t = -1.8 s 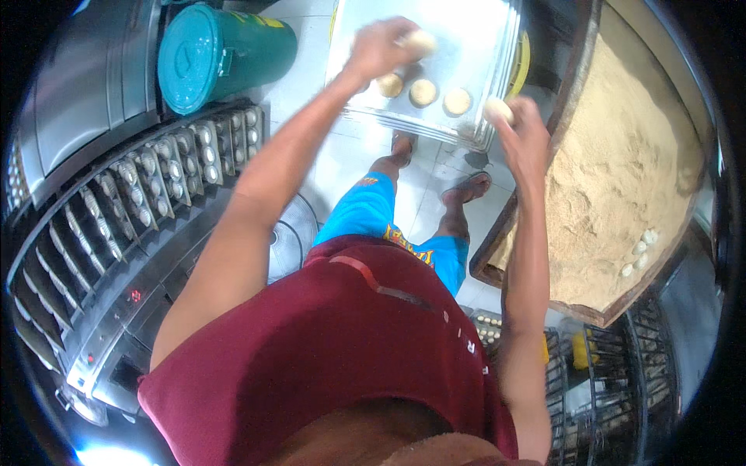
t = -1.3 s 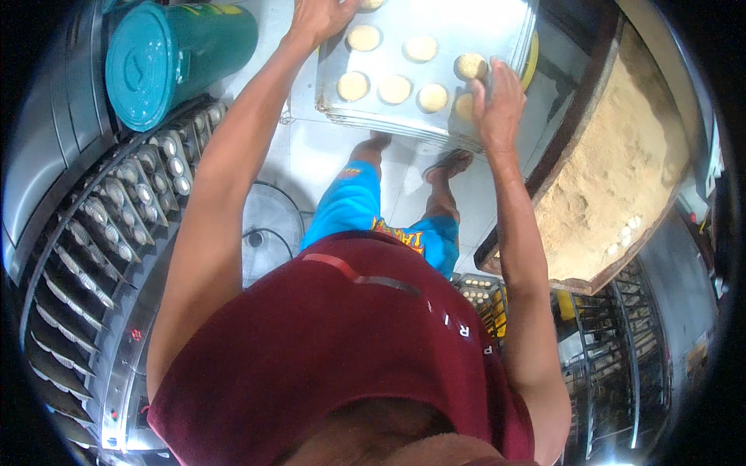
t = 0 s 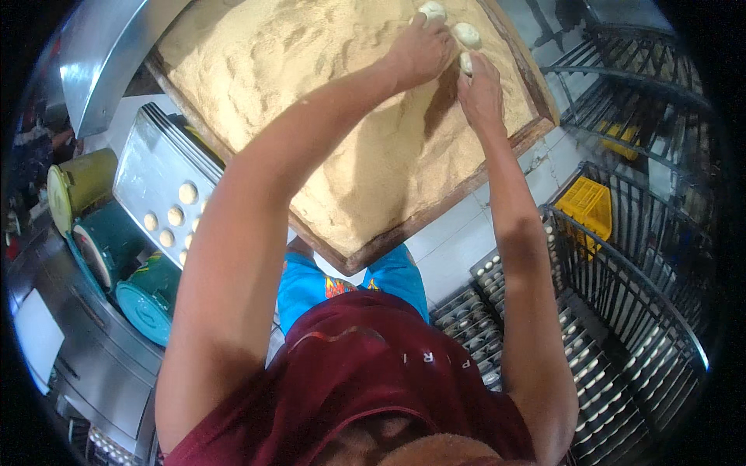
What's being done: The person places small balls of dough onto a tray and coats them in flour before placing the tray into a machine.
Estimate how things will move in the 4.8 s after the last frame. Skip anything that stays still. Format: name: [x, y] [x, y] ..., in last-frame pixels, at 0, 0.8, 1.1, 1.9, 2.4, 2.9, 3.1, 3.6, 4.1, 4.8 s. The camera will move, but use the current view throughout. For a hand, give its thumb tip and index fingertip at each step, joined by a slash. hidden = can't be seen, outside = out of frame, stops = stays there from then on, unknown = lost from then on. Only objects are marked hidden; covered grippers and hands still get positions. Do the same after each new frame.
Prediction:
dough ball: [429, 28] [382, 45] [390, 45] [372, 103] [281, 147] [207, 196] [194, 218] [176, 219] [167, 195] [166, 193]
dough ball: [466, 63] [437, 75] [434, 79] [440, 89] [439, 92] [337, 90] [251, 114] [188, 160] [179, 169] [178, 166]
left hand: [431, 52]/[446, 39] [377, 35]/[363, 12] [381, 51]/[387, 29] [382, 107]/[381, 87] [372, 106]/[366, 90] [216, 201]/[209, 184] [197, 223]/[192, 211] [179, 223]/[175, 216] [169, 199]/[159, 189] [179, 202]/[163, 190]
right hand: [463, 75]/[472, 54] [440, 75]/[449, 61] [439, 83]/[440, 70] [433, 91]/[442, 77] [433, 92]/[443, 80] [337, 85]/[341, 80] [246, 114]/[252, 106] [184, 163]/[185, 150] [186, 164]/[178, 151] [184, 173]/[174, 160]

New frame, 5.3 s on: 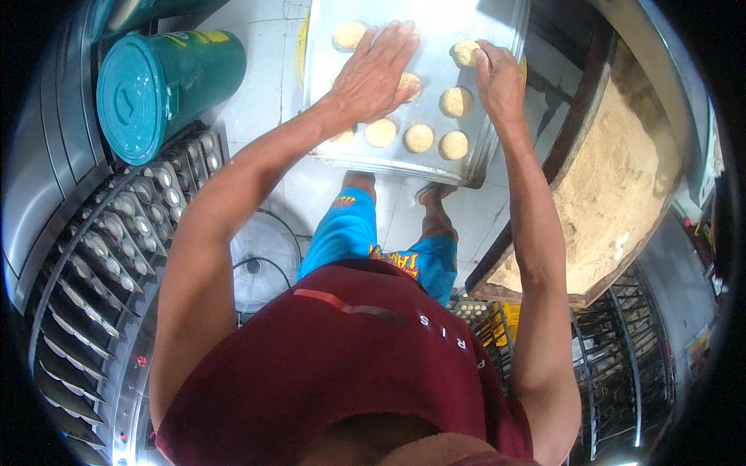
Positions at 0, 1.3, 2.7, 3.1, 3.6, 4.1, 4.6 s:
dough ball: [620, 242] [620, 242] [609, 222] [609, 223] [602, 244] [576, 224] [572, 224]
dough ball: [619, 258] [619, 258] [619, 258] [619, 258] [609, 243] [600, 233] [592, 233]
dough ball: [626, 237] [626, 237] [627, 229] [626, 233] [610, 256] [605, 263] [600, 252]
left hand: [418, 81]/[417, 39] [601, 242]/[618, 245] [604, 227]/[617, 222] [609, 225]/[619, 219] [603, 251]/[606, 235] [579, 230]/[583, 210] [570, 224]/[579, 212]
right hand: [479, 53]/[480, 43] [608, 241]/[620, 240] [622, 220]/[628, 218] [624, 224]/[630, 225] [605, 240]/[604, 236] [599, 249]/[603, 244] [590, 238]/[595, 233]

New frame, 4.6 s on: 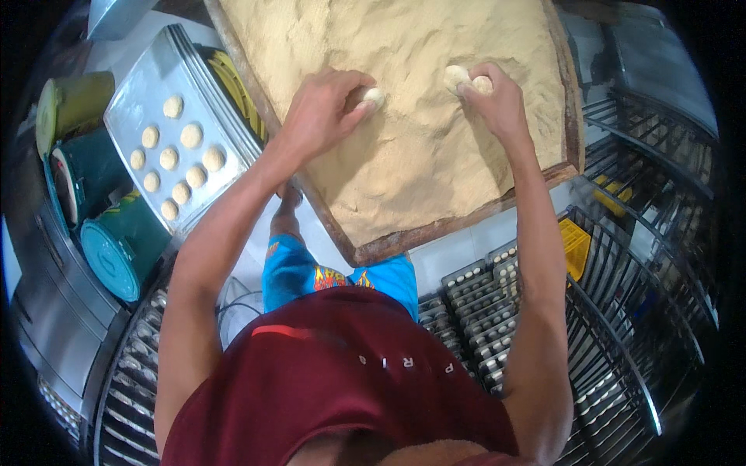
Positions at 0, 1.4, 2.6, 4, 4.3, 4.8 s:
dough ball: [372, 99] [369, 156] hidden [145, 109] [143, 110] [140, 112]
dough ball: [457, 79] [427, 128] [452, 140] [177, 76] [177, 78] [157, 92]
dough ball: [481, 85] [446, 136] hidden hidden hidden [125, 135]
left hand: [367, 103]/[366, 80] [361, 162]/[370, 137] [375, 192]/[374, 182] [155, 114]/[146, 99] [157, 117]/[145, 101] [167, 122]/[152, 103]
right hand: [461, 88]/[469, 76] [428, 136]/[436, 116] [457, 148]/[462, 132] [172, 82]/[177, 65] [177, 77]/[183, 62] [174, 120]/[164, 90]

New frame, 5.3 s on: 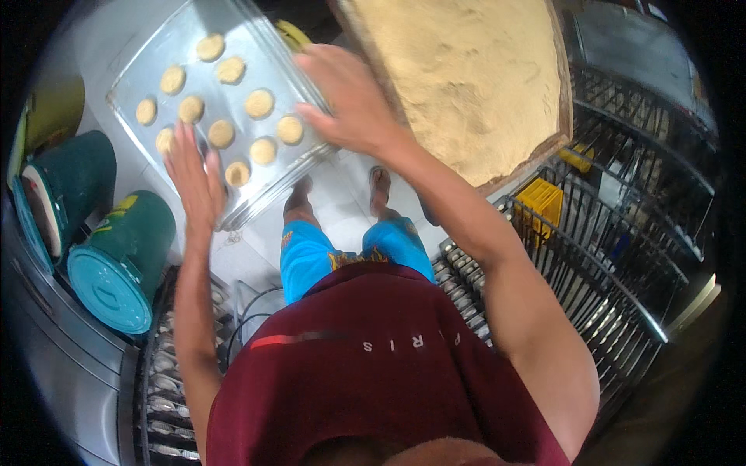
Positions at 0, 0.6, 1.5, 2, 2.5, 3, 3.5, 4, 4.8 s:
dough ball: hidden hidden [483, 107] [487, 45] [460, 36] [474, 28] [213, 10] [209, 12] [202, 16]
left hand: [214, 154]/[190, 126] [330, 327]/[301, 318] [362, 307]/[332, 305] [389, 286]/[362, 285] [364, 290]/[341, 291] [305, 284]/[289, 280] [300, 317]/[294, 315] [294, 307]/[286, 305] [609, 106]/[577, 64]
right hand: [301, 110]/[302, 61] [445, 26]/[466, 15] [478, 112]/[474, 85] [501, 82]/[498, 63] [468, 42]/[466, 25] [465, 30]/[474, 21] [205, 12]/[212, 0] [197, 58]/[192, 19] [542, 150]/[558, 133]

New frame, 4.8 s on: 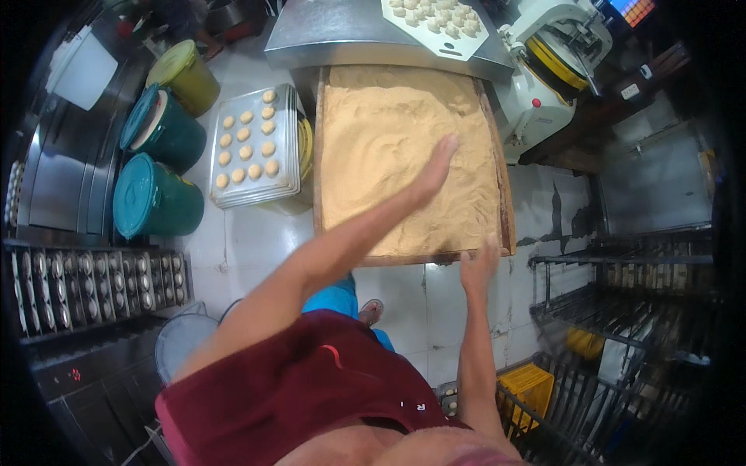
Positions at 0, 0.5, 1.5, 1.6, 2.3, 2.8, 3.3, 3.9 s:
white plastic dough divider plate: [436, 19] [436, 19] [537, 142] [550, 147] [556, 104] [544, 103] [543, 103] [561, 95]
left hand: [453, 139]/[448, 133] [433, 59]/[432, 64] [499, 151]/[502, 144] [514, 153]/[514, 150] [530, 97]/[528, 102] [516, 77]/[515, 86] [516, 83]/[508, 86] [563, 7]/outside
right hand: [464, 252]/[487, 237] [508, 264]/[519, 255] [588, 182]/[585, 186] [595, 193]/[592, 195] [586, 146]/[581, 144] [568, 118]/[564, 118] [562, 121]/[556, 122] [617, 2]/outside

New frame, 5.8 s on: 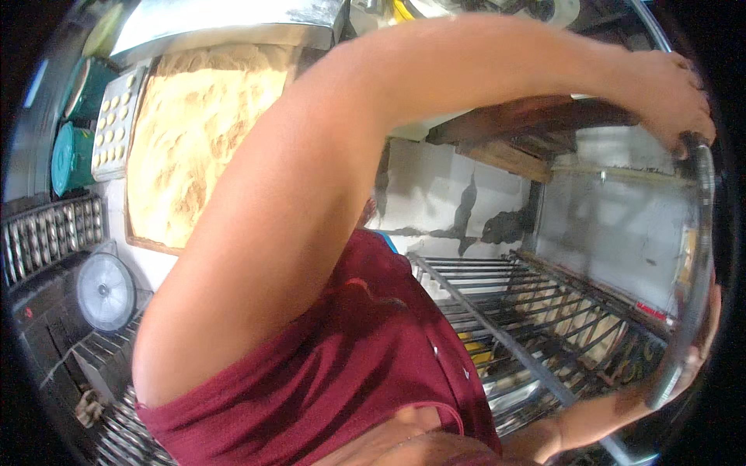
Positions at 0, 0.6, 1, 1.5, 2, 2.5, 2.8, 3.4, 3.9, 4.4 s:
long chrome press lever: [697, 221] [629, 119] [612, 118] [563, 119] [540, 131] [555, 121] [595, 126] [599, 128] [599, 133] [592, 147]
short grey-handled lever: hidden [471, 44] [482, 54] stops
lever with red knob: [378, 72] [378, 72] [378, 72] [378, 72] [373, 83] [348, 93] [317, 105] [326, 98] stops
left hand: [679, 146]/[693, 137] [489, 119]/[503, 98] [520, 113]/[518, 100] [473, 88]/[471, 77] [367, 93]/[365, 91] [338, 102]/[337, 101] [318, 109]/[318, 106] [325, 104]/[326, 104] stops

